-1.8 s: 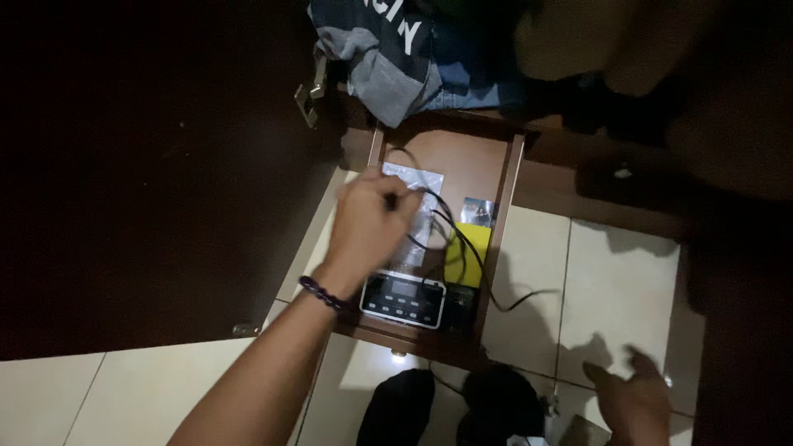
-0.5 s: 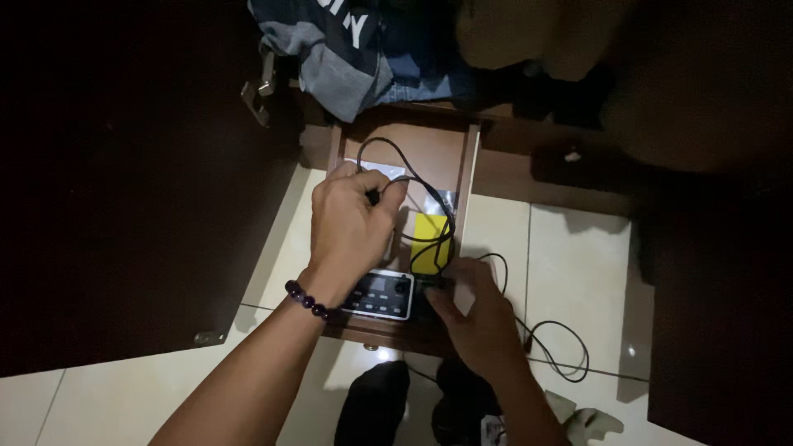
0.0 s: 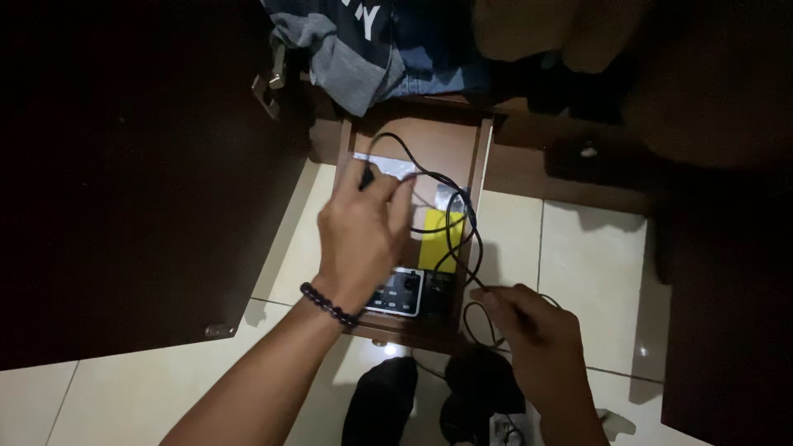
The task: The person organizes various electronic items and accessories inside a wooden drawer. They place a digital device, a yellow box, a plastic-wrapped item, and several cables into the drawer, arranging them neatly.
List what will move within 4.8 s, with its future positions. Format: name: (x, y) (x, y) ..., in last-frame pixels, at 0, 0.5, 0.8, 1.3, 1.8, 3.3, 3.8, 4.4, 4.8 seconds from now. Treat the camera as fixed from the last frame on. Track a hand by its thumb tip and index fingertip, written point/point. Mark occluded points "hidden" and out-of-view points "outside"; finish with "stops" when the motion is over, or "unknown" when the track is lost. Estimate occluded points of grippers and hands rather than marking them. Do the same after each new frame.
black power adapter with cable: (372, 192) (406, 222) (422, 252) (415, 249) (406, 236) (487, 299) (476, 298) (468, 262) (459, 249)
left hand: (408, 186)/(400, 183) (436, 202)/(433, 203) (432, 215)/(438, 239) (427, 211)/(434, 224) (434, 215)/(430, 230) (507, 265)/(523, 288) (516, 293)/(508, 302) (522, 276)/(513, 276) (499, 263)/(490, 256)
right hand: (490, 296)/(479, 292) (491, 268)/(489, 257) (487, 277)/(487, 261) (552, 241)/(554, 247) (602, 295)/(578, 290) (573, 234)/(557, 259) (615, 251)/(583, 256) (582, 265)/(577, 260) (623, 207)/(642, 171)

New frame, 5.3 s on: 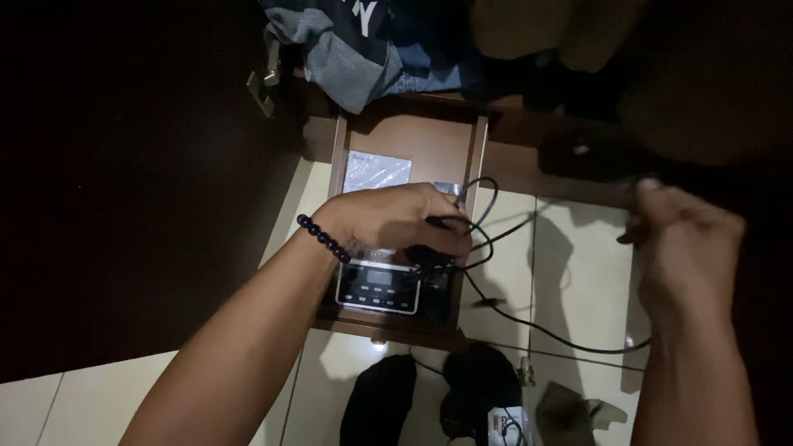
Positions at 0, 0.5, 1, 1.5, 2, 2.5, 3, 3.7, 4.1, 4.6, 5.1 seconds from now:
black power adapter with cable: (430, 253) (429, 259) (436, 271) (413, 278) (439, 244) (379, 198) (385, 218) (377, 182) (315, 159) (444, 260) (473, 246)
left hand: (469, 254)/(468, 257) (456, 266)/(459, 271) (457, 265)/(472, 260) (445, 273)/(445, 276) (459, 202)/(474, 213) (386, 151)/(401, 167) (402, 175)/(414, 187) (400, 134)/(410, 144) (331, 98)/(352, 102) (431, 268)/(469, 184) (460, 254)/(475, 215)
right hand: (644, 184)/(626, 196) (539, 247)/(538, 247) (554, 223)/(544, 231) (701, 266)/(682, 281) (441, 315)/(460, 276) (623, 291)/(616, 316) (596, 293)/(594, 298) (628, 282)/(608, 289) (632, 338)/(637, 354) (500, 237)/(480, 218) (454, 245)/(448, 245)

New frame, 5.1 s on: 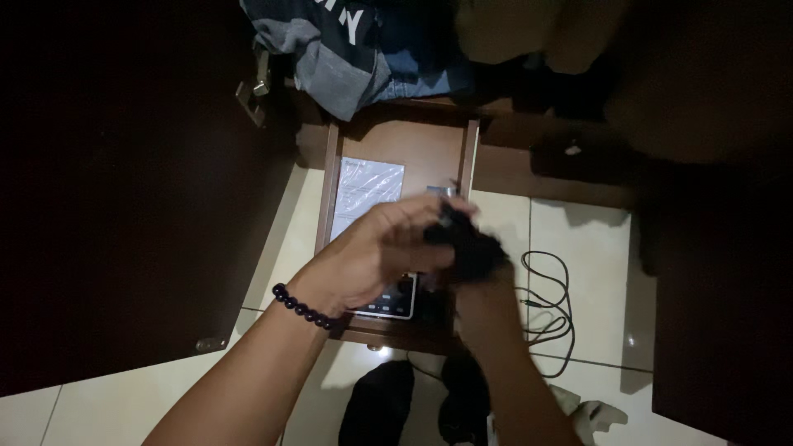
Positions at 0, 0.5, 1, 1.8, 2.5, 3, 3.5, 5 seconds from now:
black power adapter with cable: (468, 248) (437, 227) (475, 249) (464, 221) (459, 233) (434, 178) (452, 252) (468, 250)
left hand: (454, 259)/(470, 217) (434, 244)/(437, 209) (459, 261)/(467, 230) (452, 239)/(456, 209) (452, 250)/(458, 215) (432, 191)/(418, 162) (451, 272)/(455, 246) (459, 269)/(461, 235)
right hand: (449, 246)/(443, 245) (509, 243)/(504, 245) (549, 199)/(541, 211) (482, 226)/(474, 241) (511, 183)/(511, 194) (429, 273)/(425, 251) (505, 245)/(498, 241) (504, 202)/(498, 211)

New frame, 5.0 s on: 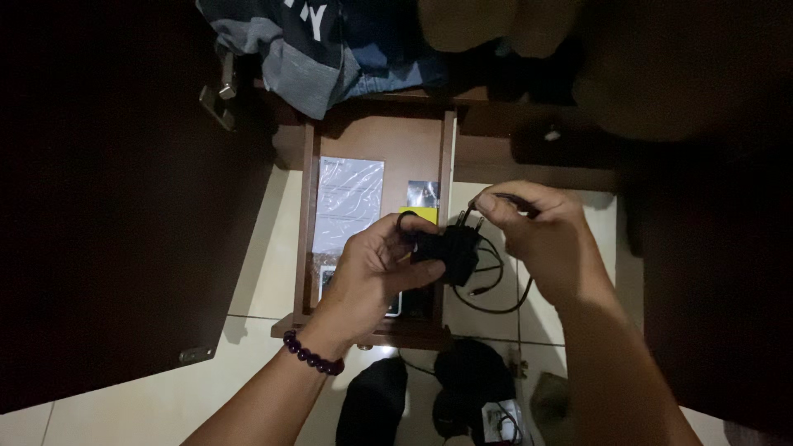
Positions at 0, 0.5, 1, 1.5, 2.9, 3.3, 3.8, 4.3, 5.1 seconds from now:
black power adapter with cable: (450, 251) (407, 151) (450, 218) (403, 157) (396, 229) (423, 252) (401, 194) (433, 244) (428, 237)
left hand: (441, 271)/(442, 236) (412, 170)/(396, 139) (437, 238)/(439, 203) (407, 175)/(389, 144) (402, 240)/(395, 218) (410, 266)/(417, 237) (408, 204)/(396, 185) (427, 256)/(431, 229) (433, 257)/(429, 223)
right hand: (484, 201)/(479, 211) (428, 245)/(430, 252) (483, 164)/(484, 175) (425, 259)/(419, 268) (445, 265)/(441, 266) (463, 216)/(455, 225) (411, 254)/(403, 252) (479, 252)/(475, 251) (482, 216)/(470, 222)

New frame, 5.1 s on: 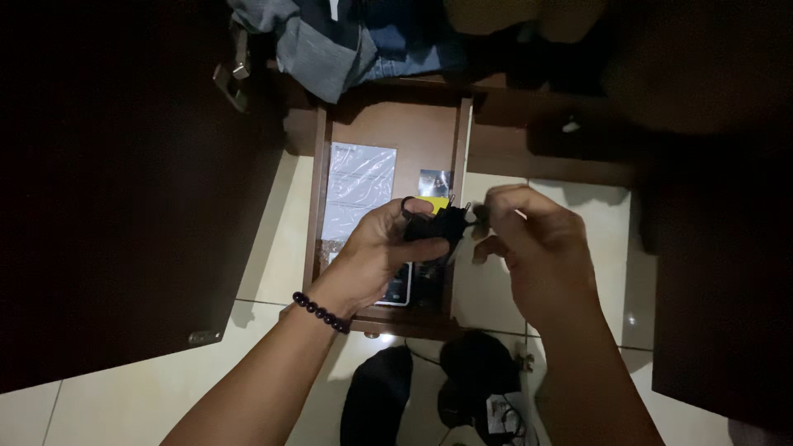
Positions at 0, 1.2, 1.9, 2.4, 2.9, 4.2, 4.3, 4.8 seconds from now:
black power adapter with cable: (439, 229) (437, 200) (426, 219) (442, 240) (424, 255) (384, 220) (387, 226) (391, 232)
left hand: (443, 250)/(439, 214) (445, 232)/(441, 182) (440, 247)/(418, 196) (458, 268)/(435, 213) (431, 289)/(420, 219) (406, 225)/(387, 220) (407, 225)/(385, 219) (408, 212)/(359, 178)
right hand: (495, 208)/(481, 214) (467, 211)/(471, 237) (483, 235)/(478, 228) (464, 214)/(461, 204) (418, 239)/(419, 215) (502, 263)/(494, 262) (514, 272)/(503, 273) (481, 374)/(487, 324)

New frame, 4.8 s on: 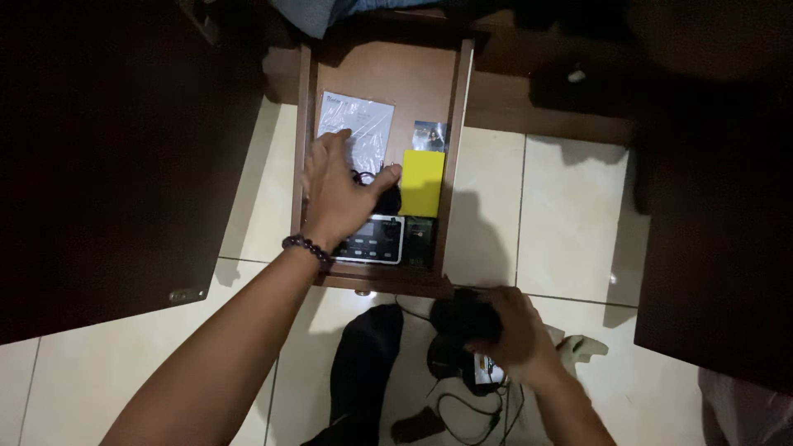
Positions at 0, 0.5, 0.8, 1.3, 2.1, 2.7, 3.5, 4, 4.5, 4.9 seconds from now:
black plastic bag with cables: (466, 322) (463, 328) (462, 328) (471, 313) (513, 245) (501, 239) (515, 248) stops
bunch of metal keys: (511, 330) (511, 330) (511, 330) (511, 330) (511, 330) (511, 330) (511, 330) (490, 335) (443, 342) (388, 204)
left hand: (401, 174)/(349, 135) (419, 198)/(379, 145) (425, 212)/(389, 152) (426, 221)/(399, 158) (424, 227)/(403, 161) (417, 223)/(400, 160) (416, 226)/(397, 161) (414, 227)/(396, 162) (466, 320)/(471, 253) (428, 216)/(430, 198)
right hand: (471, 344)/(480, 295) (489, 314)/(479, 297) (485, 320)/(481, 306) (508, 268)/(504, 263) (577, 214)/(570, 209) (553, 211)/(549, 184) (488, 338)/(503, 339) (485, 341)/(499, 353) (472, 349)/(476, 331) (468, 341)/(466, 318)

